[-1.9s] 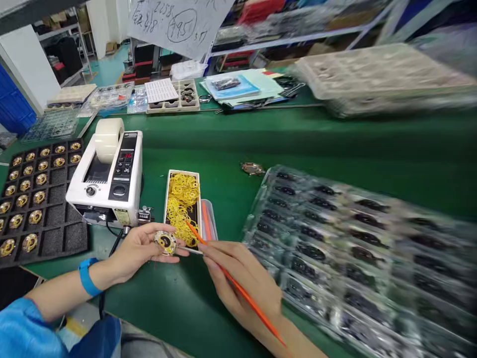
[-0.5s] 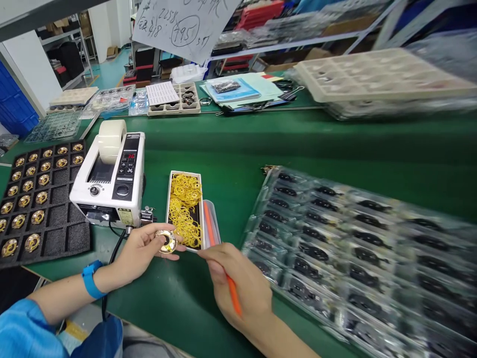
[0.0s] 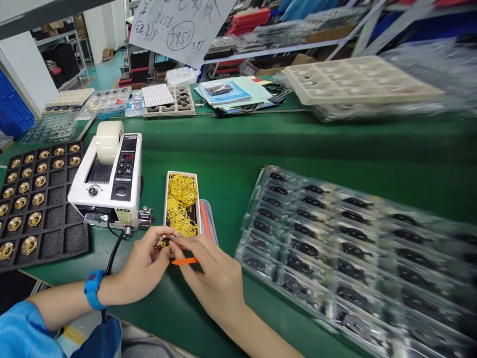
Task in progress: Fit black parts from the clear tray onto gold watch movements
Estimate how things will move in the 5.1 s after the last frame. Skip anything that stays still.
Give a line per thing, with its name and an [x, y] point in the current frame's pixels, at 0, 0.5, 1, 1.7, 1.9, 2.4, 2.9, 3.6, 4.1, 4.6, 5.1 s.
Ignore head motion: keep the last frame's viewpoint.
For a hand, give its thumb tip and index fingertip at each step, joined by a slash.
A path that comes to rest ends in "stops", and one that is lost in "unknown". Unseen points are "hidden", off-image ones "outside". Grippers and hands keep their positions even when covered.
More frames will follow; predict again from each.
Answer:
orange plastic stick: [186, 262] [194, 264] [222, 251] [295, 178] [280, 179] [229, 222] [208, 238] [224, 231] [224, 230] [229, 228] [226, 233]
gold watch movement in case: [164, 243] [169, 246] [161, 235] [157, 234] [159, 233] [168, 235] [174, 240] [166, 237] [168, 251] [170, 264] [170, 241]
dark round watch back plate: hidden hidden hidden hidden hidden [197, 222] [174, 241] [187, 232] [194, 233] [194, 223] [187, 234]
left hand: [169, 247]/[177, 234] [170, 257]/[182, 235] [168, 242]/[175, 230] [170, 246]/[166, 224] [170, 247]/[166, 223] [171, 243]/[175, 215] [177, 249]/[182, 222] [173, 242]/[180, 224] [163, 252]/[186, 231] [167, 257]/[170, 229] [175, 244]/[178, 225]
right hand: [177, 244]/[173, 244] [179, 248]/[179, 260] [199, 236]/[194, 243] [278, 181]/[292, 186] [271, 179]/[278, 180] [201, 217]/[203, 232] [178, 239]/[180, 247] [189, 228]/[196, 240] [186, 228]/[194, 242] [196, 219]/[204, 236] [188, 232]/[197, 244]

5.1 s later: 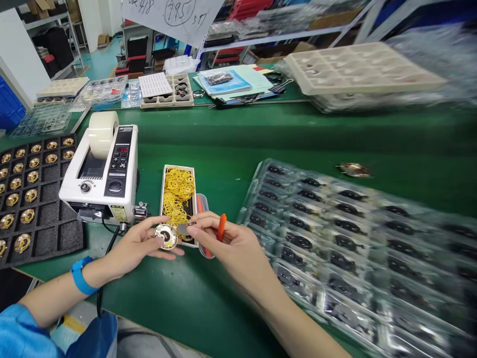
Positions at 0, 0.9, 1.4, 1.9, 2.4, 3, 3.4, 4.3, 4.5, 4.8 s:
orange plastic stick: [221, 228] [204, 236] [196, 235] [194, 233] [199, 248] [202, 264] [193, 261] [223, 268] [204, 262] [201, 271]
gold watch movement in case: [165, 237] [169, 238] [168, 236] [166, 236] [171, 244] [163, 243] [165, 241] [165, 244] [166, 251] [161, 248]
dark round watch back plate: [183, 230] [169, 238] [167, 236] [165, 235] hidden hidden hidden hidden hidden hidden
left hand: [170, 239]/[173, 220] [175, 252]/[184, 223] [178, 250]/[183, 223] [174, 239]/[175, 227] [172, 245]/[175, 247] [177, 238]/[159, 238] [178, 246]/[176, 233] [175, 236]/[160, 237] [178, 249]/[163, 244] [176, 258]/[163, 251]
right hand: [183, 228]/[192, 239] [175, 234]/[177, 243] [174, 230]/[178, 243] [172, 231]/[176, 229] [174, 239]/[179, 245] [176, 241]/[168, 243] [174, 242]/[167, 241] [188, 235]/[183, 233] [175, 243]/[172, 251] [171, 250]/[183, 272]

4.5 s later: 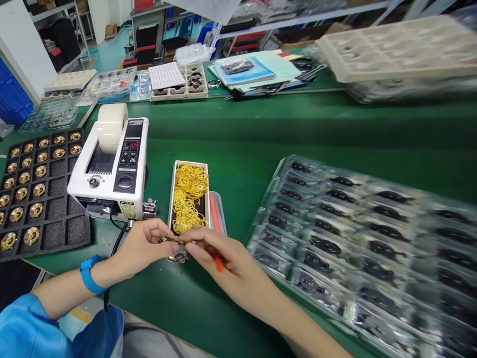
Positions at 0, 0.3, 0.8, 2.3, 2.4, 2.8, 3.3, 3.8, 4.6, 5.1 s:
orange plastic stick: [218, 263] [214, 272] [216, 259] hidden hidden [228, 239] [230, 238] [229, 238] [229, 239] [234, 237]
gold watch movement in case: [176, 250] [170, 246] [170, 238] hidden hidden hidden [227, 250] [212, 247] [207, 245] hidden
piece of clear tape: hidden hidden [99, 210] [97, 210] [116, 225] [188, 250] [195, 245] [193, 244] [193, 241] [196, 235]
left hand: [190, 248]/[172, 242] [187, 257]/[173, 249] [186, 235]/[169, 247] [105, 211]/[111, 218] [114, 215]/[117, 223] [179, 249]/[167, 267] [189, 245]/[175, 259] [190, 244]/[171, 259] [188, 244]/[168, 258] [178, 228]/[163, 243]
right hand: [186, 242]/[182, 250] [183, 248]/[194, 272] [184, 238]/[190, 260] unknown

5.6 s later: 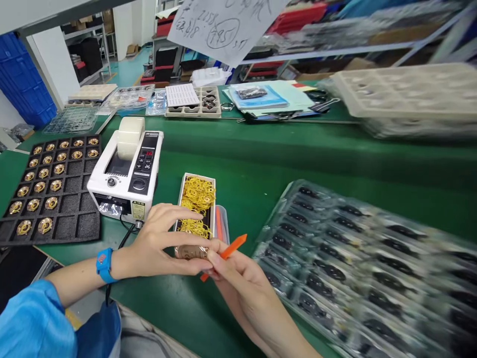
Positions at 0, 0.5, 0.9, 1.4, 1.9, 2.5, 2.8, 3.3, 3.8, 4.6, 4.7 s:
orange plastic stick: [226, 255] [263, 216] [239, 160] [278, 187] [302, 244] [230, 286] [210, 282] [241, 277] [211, 280] [232, 289] [227, 291]
gold watch movement in case: [192, 253] [213, 220] [220, 159] [327, 166] stops
gold watch movement in case: [77, 154] [77, 154] [77, 154] [73, 151] [190, 239] [180, 219] [178, 219] [190, 230] [185, 228] [190, 234] [189, 234]
piece of clear tape: [192, 253] [223, 212] hidden hidden hidden hidden hidden hidden hidden hidden hidden
left hand: [213, 262]/[210, 247] [144, 250]/[141, 230] [76, 159]/[76, 157] [72, 142]/[69, 140] [193, 236]/[203, 230] [181, 225]/[183, 204] [181, 225]/[182, 205] [192, 239]/[194, 215] [189, 236]/[189, 216] [189, 241]/[192, 219] [190, 242]/[194, 221]
right hand: [208, 249]/[206, 267] [232, 213]/[231, 227] [237, 161]/[236, 169] [264, 187]/[259, 193] [303, 218]/[245, 232] [207, 267]/[188, 262] [205, 276]/[179, 265] [215, 253]/[203, 250] [204, 264]/[183, 251] [204, 257]/[195, 250] [203, 258]/[192, 251]

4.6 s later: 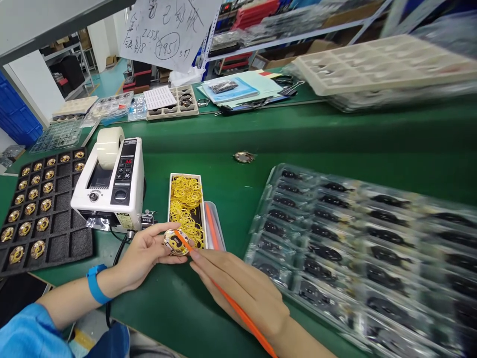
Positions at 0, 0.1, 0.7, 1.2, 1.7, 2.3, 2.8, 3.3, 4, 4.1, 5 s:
orange plastic stick: [226, 294] [221, 297] [247, 296] [270, 298] [204, 261] [238, 261] [226, 234] [307, 179] [305, 185] [297, 185] [220, 244]
gold watch movement in case: [177, 242] [176, 241] [173, 242] [168, 251] [178, 247] [169, 235] [166, 237] [166, 239] [169, 243] [170, 243] [178, 247]
clear tray of black parts: [369, 261] [369, 261] [369, 261] [369, 261] [369, 261] [369, 261] [369, 261] [369, 261] [400, 281] [377, 279] [377, 279]
left hand: [179, 247]/[181, 224] [180, 249]/[182, 225] [180, 246]/[181, 229] [187, 254]/[179, 248] [182, 262]/[190, 233] [172, 250]/[178, 223] [177, 248]/[172, 226] [177, 249]/[172, 227] [180, 257]/[177, 232] [179, 256]/[177, 232] [183, 267]/[191, 235]
right hand: [196, 262]/[184, 257] [196, 263]/[182, 258] [213, 261]/[192, 258] [229, 267]/[202, 256] [190, 245]/[185, 249] [201, 248]/[204, 263] [209, 233]/[216, 247] [297, 184]/[294, 187] [298, 184]/[294, 191] [289, 188]/[281, 194] [184, 245]/[186, 256]

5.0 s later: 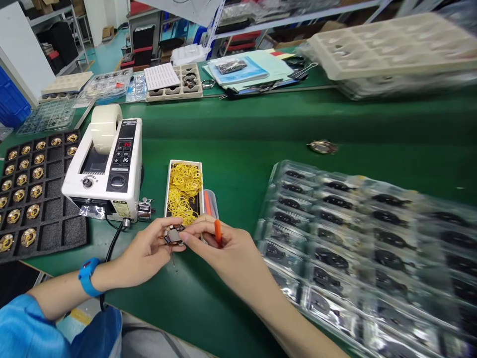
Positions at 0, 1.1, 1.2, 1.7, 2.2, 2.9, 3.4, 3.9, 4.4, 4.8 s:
orange plastic stick: [218, 232] [204, 238] [204, 256] [211, 268] [207, 267] [208, 266] [214, 258] [203, 278] [206, 262] [209, 252]
gold watch movement in case: [174, 235] [175, 232] [177, 234] [172, 236] [172, 238] [171, 239] [174, 249] [164, 246] [168, 234] [167, 234]
left hand: [179, 255]/[189, 223] [179, 233]/[180, 230] [174, 235]/[181, 237] [186, 237]/[172, 232] [182, 244]/[180, 231] [178, 243]/[180, 231] [186, 244]/[169, 240] [173, 254]/[165, 249] [184, 240]/[166, 245] [180, 235]/[162, 244]
right hand: [180, 233]/[182, 243] [184, 230]/[183, 239] [185, 232]/[183, 238] [188, 235]/[180, 236] [185, 239]/[179, 239] [182, 238]/[177, 238] [187, 238]/[180, 243] [179, 249]/[177, 264] [181, 240]/[186, 259] [179, 235]/[190, 262]

